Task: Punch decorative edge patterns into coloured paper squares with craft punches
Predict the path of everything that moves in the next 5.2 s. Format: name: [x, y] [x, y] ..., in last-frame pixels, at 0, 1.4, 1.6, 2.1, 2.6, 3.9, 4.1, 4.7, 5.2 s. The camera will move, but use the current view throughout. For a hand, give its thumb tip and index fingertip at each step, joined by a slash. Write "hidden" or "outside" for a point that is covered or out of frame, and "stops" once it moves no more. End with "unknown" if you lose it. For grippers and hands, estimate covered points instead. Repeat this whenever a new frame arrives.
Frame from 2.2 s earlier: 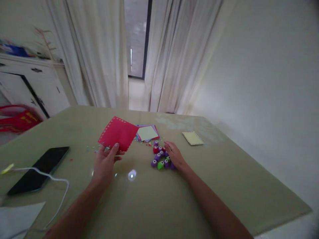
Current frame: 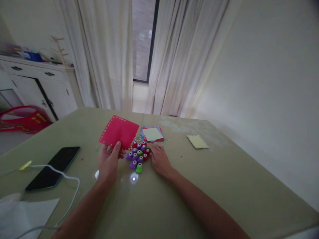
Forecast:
red paper square with punched edges: [120, 133] [143, 144] [146, 146] [148, 148] [147, 146] [150, 148] [150, 148] [154, 150] [154, 151]
green craft punch: [140, 168] [158, 175] [162, 167] [161, 165] [160, 167] [161, 167] [161, 165] [160, 169] [160, 168]
bunch of colourful craft punches: [138, 153] hidden hidden hidden hidden hidden [140, 143] stops
left hand: [123, 142]/[117, 141] [142, 153]/[139, 162] [146, 155]/[143, 163] [149, 159]/[145, 163] [148, 159]/[146, 163] [153, 165]/[152, 167] [154, 166]/[152, 170] [157, 167]/[155, 172] [157, 168]/[156, 173]
right hand: [152, 154]/[146, 144] [152, 177]/[153, 169] [157, 169]/[156, 165] [162, 165]/[158, 161] [163, 161]/[157, 160] [158, 171]/[159, 165] [159, 169]/[157, 165] [158, 169]/[155, 168] [158, 168]/[155, 168]

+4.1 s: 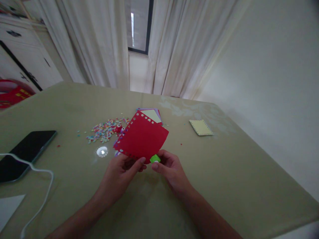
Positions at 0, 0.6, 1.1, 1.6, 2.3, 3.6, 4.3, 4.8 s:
red paper square with punched edges: [142, 136] [147, 139] [147, 140] [148, 141] [137, 135] [124, 122] [137, 131] [139, 133]
green craft punch: [155, 159] [153, 162] [153, 162] [153, 162] [157, 158] [165, 145] stops
left hand: [146, 159]/[144, 163] [149, 161]/[148, 165] [149, 161]/[148, 166] [150, 162]/[150, 163] [144, 155]/[143, 160] [131, 141]/[129, 142] [140, 152]/[137, 155] [142, 154]/[140, 155]
right hand: [151, 166]/[150, 157] [150, 163]/[147, 160] [150, 163]/[148, 160] [150, 161]/[148, 163] [151, 160]/[154, 156] [147, 161]/[150, 155] [145, 167]/[153, 152] [143, 166]/[150, 152]

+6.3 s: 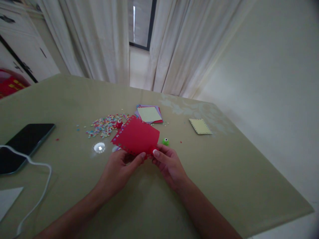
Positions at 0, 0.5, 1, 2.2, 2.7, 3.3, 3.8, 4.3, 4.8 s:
red paper square with punched edges: [137, 136] [142, 137] [145, 138] [146, 137] [147, 137] [147, 137] [146, 137] [133, 130] [105, 116]
red craft punch: [153, 151] [151, 152] [151, 154] [151, 155] [152, 155] [152, 154] [152, 154] [162, 151] [161, 150]
left hand: [147, 154]/[146, 155] [146, 152]/[145, 154] [146, 153]/[141, 159] [147, 155]/[145, 157] [147, 155]/[145, 157] [147, 155]/[145, 158] [148, 156]/[147, 158] [140, 145]/[137, 146] [122, 132]/[118, 131]
right hand: [153, 151]/[152, 147] [150, 154]/[150, 150] [149, 155]/[149, 153] [149, 155]/[149, 156] [149, 154]/[150, 158] [150, 152]/[150, 159] [150, 153]/[149, 159] [158, 151]/[156, 150] [150, 150]/[149, 141]

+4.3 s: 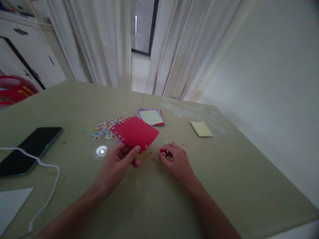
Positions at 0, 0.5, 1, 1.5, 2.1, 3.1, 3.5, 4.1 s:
red paper square with punched edges: [136, 133] [110, 120] [117, 117] [127, 122] [129, 125] [145, 132] [147, 132] [148, 133]
purple craft punch: hidden [132, 151] [139, 167] [147, 151] stops
left hand: [143, 147]/[140, 149] [126, 135]/[122, 134] [124, 133]/[124, 137] [132, 139]/[136, 149] [134, 141]/[137, 152] [140, 148]/[143, 157] [143, 149]/[143, 152] [144, 149]/[144, 150]
right hand: [160, 153]/[158, 153] [153, 152]/[151, 143] [137, 169]/[136, 160] [145, 154]/[143, 148] [149, 147]/[146, 145] [148, 151]/[147, 150] stops

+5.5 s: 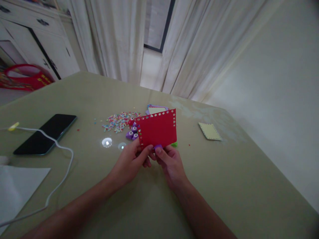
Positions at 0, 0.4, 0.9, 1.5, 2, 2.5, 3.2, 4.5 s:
red paper square with punched edges: [157, 129] [140, 117] [119, 104] [131, 112] [144, 122] [143, 126] [142, 125] [148, 130]
purple craft punch: [158, 149] [154, 150] [159, 145] [162, 141] stops
purple craft punch: hidden hidden [130, 148] [145, 160] [157, 144] [158, 145] [158, 144] [156, 147]
left hand: [153, 145]/[152, 146] [144, 134]/[141, 140] [129, 124]/[127, 127] [135, 127]/[132, 132] [147, 138]/[143, 137] [149, 143]/[147, 148] [148, 144]/[145, 152] [150, 148]/[150, 150]
right hand: [156, 148]/[154, 150] [151, 150]/[153, 147] [159, 146]/[156, 139] [146, 162]/[143, 155] [151, 150]/[153, 144] [157, 145]/[157, 142] [156, 146]/[156, 141] [154, 147]/[154, 145]

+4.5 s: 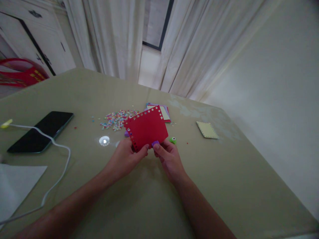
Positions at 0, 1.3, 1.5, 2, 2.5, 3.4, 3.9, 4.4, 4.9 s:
red paper square with punched edges: [147, 128] [138, 123] [133, 118] [113, 105] [128, 113] [133, 119] [139, 121] [142, 122] [147, 127]
purple craft punch: [134, 136] [134, 136] [134, 136] [134, 136] [144, 156] [158, 143] [159, 143] stops
left hand: [149, 145]/[149, 148] [145, 140]/[143, 146] [142, 135]/[140, 143] [123, 118]/[125, 125] [137, 129]/[135, 137] [144, 136]/[143, 142] [146, 137]/[143, 139] [148, 140]/[146, 141] [150, 144]/[148, 147]
right hand: [154, 145]/[153, 143] [151, 146]/[153, 142] [149, 151]/[151, 148] [139, 143]/[136, 133] [143, 159]/[141, 155] [158, 141]/[154, 138] [163, 138]/[157, 136] [160, 140]/[159, 137] [158, 142]/[157, 139]

